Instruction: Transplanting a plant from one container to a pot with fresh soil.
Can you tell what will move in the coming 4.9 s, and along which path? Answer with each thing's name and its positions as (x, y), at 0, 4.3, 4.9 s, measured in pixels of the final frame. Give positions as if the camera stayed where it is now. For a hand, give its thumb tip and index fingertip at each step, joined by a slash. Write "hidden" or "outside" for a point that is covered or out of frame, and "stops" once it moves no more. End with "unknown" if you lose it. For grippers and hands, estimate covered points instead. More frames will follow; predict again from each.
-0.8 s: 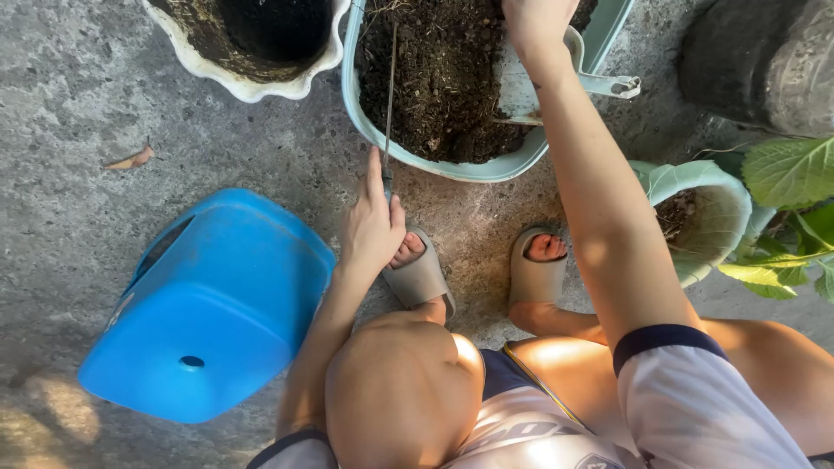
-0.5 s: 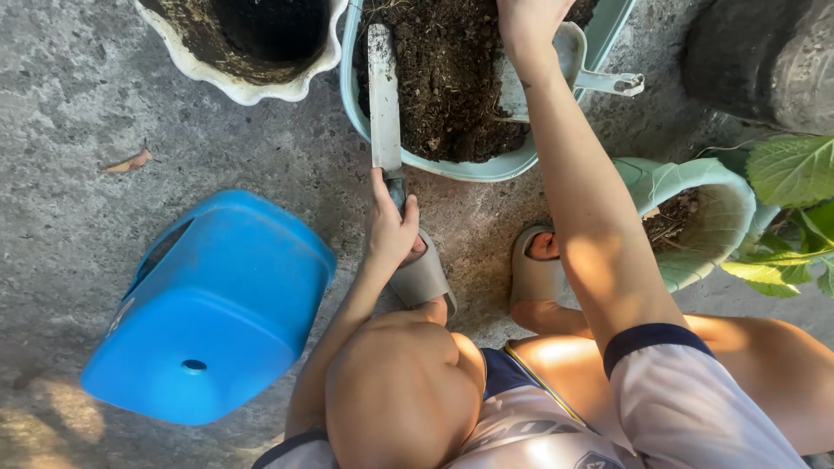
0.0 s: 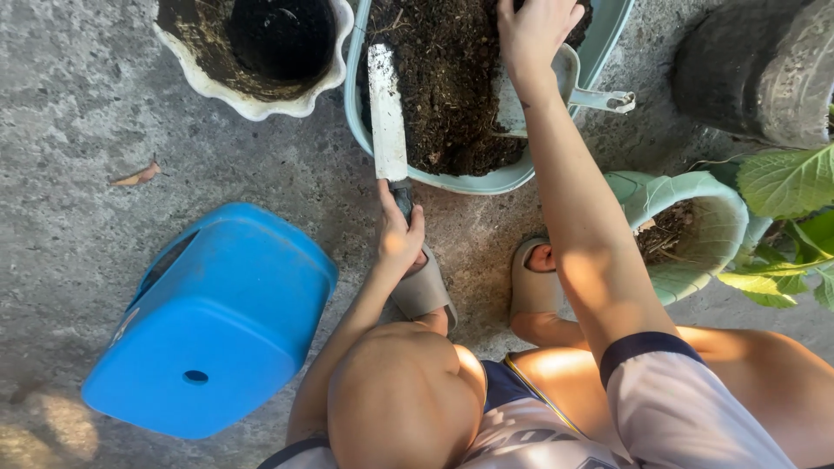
long knife with dark handle: (391, 146) (399, 127) (401, 133)
pale green plastic scoop: (545, 91) (573, 63) (534, 101)
left hand: (418, 209)/(379, 178) (405, 204)/(380, 161) (409, 205)/(381, 160)
right hand: outside (601, 62)/(600, 61) (555, 90)/(578, 107)

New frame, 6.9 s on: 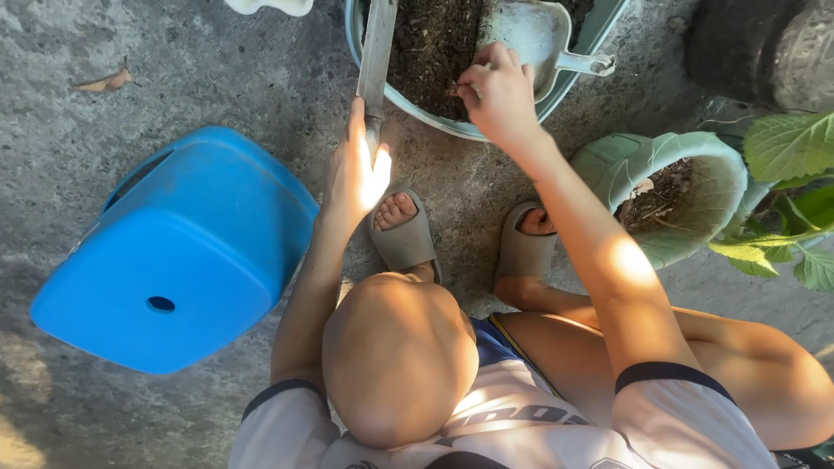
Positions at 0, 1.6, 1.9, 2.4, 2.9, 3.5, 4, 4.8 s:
long knife with dark handle: (374, 76) (388, 96) (393, 90) (385, 81) (402, 77) (414, 94) (391, 76) (347, 88)
pale green plastic scoop: (537, 42) (539, 22) (499, 40) (530, 28) (558, 17) (515, 25) (497, 21) (466, 15)
left hand: (384, 149)/(352, 97) (395, 181)/(369, 130) (400, 178)/(376, 127) (397, 167)/(373, 118) (412, 165)/(385, 111) (425, 164)/(397, 107) (393, 169)/(365, 105) (360, 172)/(336, 121)
right hand: (465, 84)/(466, 80) (605, 43)/(616, 46) (499, 45)/(511, 46) unknown

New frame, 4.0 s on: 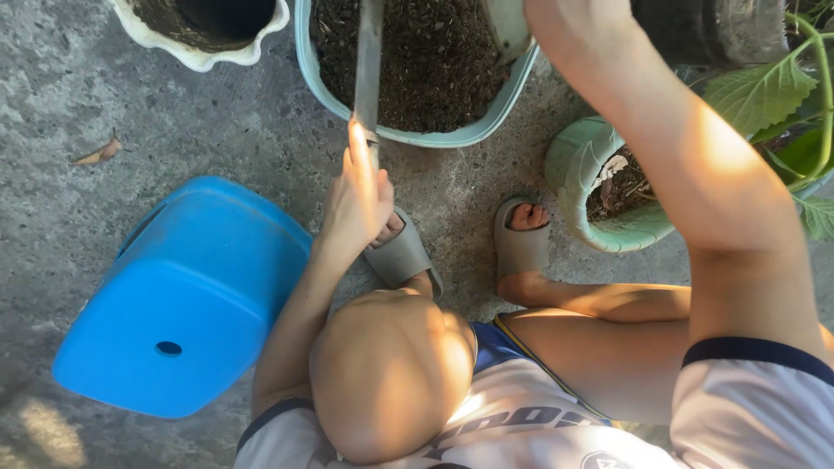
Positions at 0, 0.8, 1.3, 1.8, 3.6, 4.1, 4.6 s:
long knife with dark handle: (367, 89) (329, 109) (348, 88) (374, 92) (386, 117) (399, 134) (435, 111)
pale green plastic scoop: (458, 26) (428, 25) outside (502, 8) hidden hidden (455, 110)
left hand: (385, 177)/(348, 120) (353, 186)/(323, 141) (364, 178)/(341, 130) (396, 199)/(358, 123) (373, 205)/(372, 136) (370, 196)/(394, 141) (407, 172)/(421, 101)

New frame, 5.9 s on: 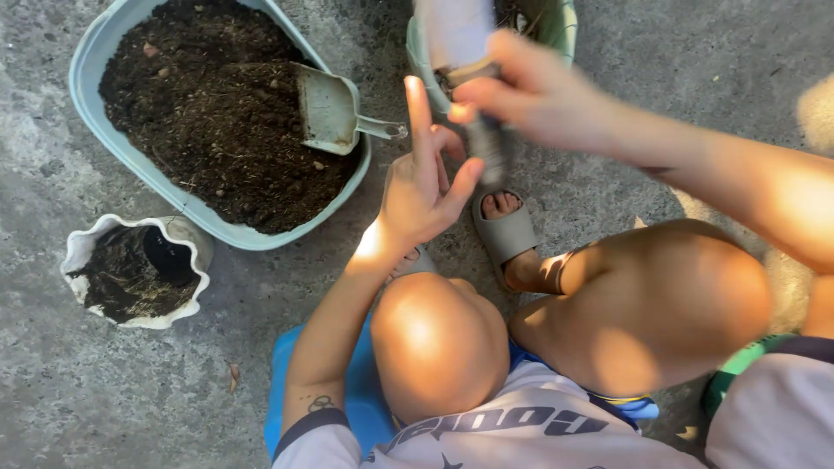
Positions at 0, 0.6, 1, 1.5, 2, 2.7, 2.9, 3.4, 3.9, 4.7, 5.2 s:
long knife with dark handle: (467, 65) (620, 9) (597, 14) outside (590, 40) outside outside outside outside outside outside
left hand: (464, 157)/(384, 88) (470, 84)/(438, 8) (480, 78)/(448, 7) (481, 78)/(448, 4) (483, 74)/(454, 2) (470, 76)/(443, 9) (479, 72)/(445, 4) (478, 61)/outside (483, 58)/outside (475, 53)/outside (475, 60)/outside
right hand: (468, 97)/(465, 79) (638, 12)/(665, 7) (611, 12)/(627, 19) outside (593, 23)/(606, 41) outside outside outside outside outside outside

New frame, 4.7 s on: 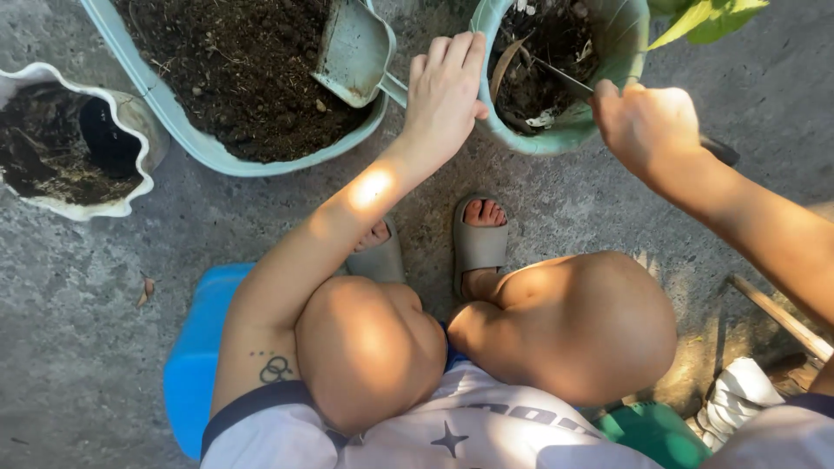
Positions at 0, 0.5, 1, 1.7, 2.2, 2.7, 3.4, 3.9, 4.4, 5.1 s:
long knife with dark handle: (599, 96) (670, 36) (666, 16) outside (668, 58) (623, 97) (558, 13) hidden hidden hidden
blue plastic stool: (202, 358) (202, 358) (202, 358) (202, 358) (202, 358) (202, 358) (202, 358) (244, 403) (205, 345) (265, 345)
left hand: (481, 107)/(483, 27) (478, 113)/(481, 29) (480, 106)/(480, 23) (483, 94)/(485, 9) (486, 93)/(483, 8) (488, 100)/(484, 15) (231, 266)/(215, 248) (202, 374)/(189, 392) (173, 349)/(171, 365) (295, 357)/(271, 364)
right hand: (605, 104)/(625, 109) (707, 51)/(708, 67) unknown

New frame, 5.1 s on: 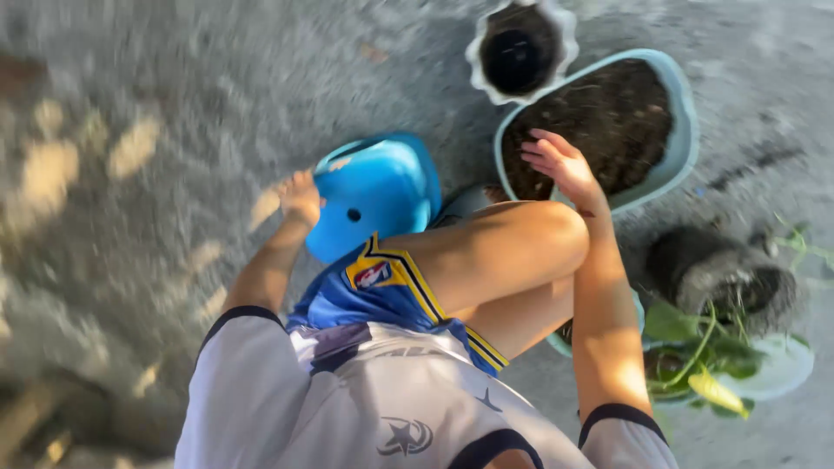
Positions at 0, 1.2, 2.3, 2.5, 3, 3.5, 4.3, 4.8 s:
pale green plastic scoop: (616, 250) (616, 250) (616, 250) (616, 250) (616, 250) (616, 250) (616, 250) (586, 282)
blue plastic stool: (371, 198) (417, 309) stops
white scalloped flower pot: (521, 50) (521, 50) (521, 50) (521, 50) (521, 50) (492, 119) (577, 131) (577, 131)
light blue basin of soil: (597, 133) (621, 242) (646, 259) stops
left hand: (323, 199)/(308, 174) (526, 210)/(517, 207) (660, 165)/(662, 159) (651, 165)/(657, 153) (536, 47)/(552, 17) (468, 62)/(470, 41) (551, 129)/(569, 87) (578, 94)/(562, 79)
right hand: (539, 142)/(530, 130) (691, 422)/(702, 421) (636, 257)/(682, 260) (608, 285)/(647, 290) (562, 256)/(569, 251) (494, 158)/(505, 149) (607, 305)/(633, 311) (576, 309)/(583, 315)

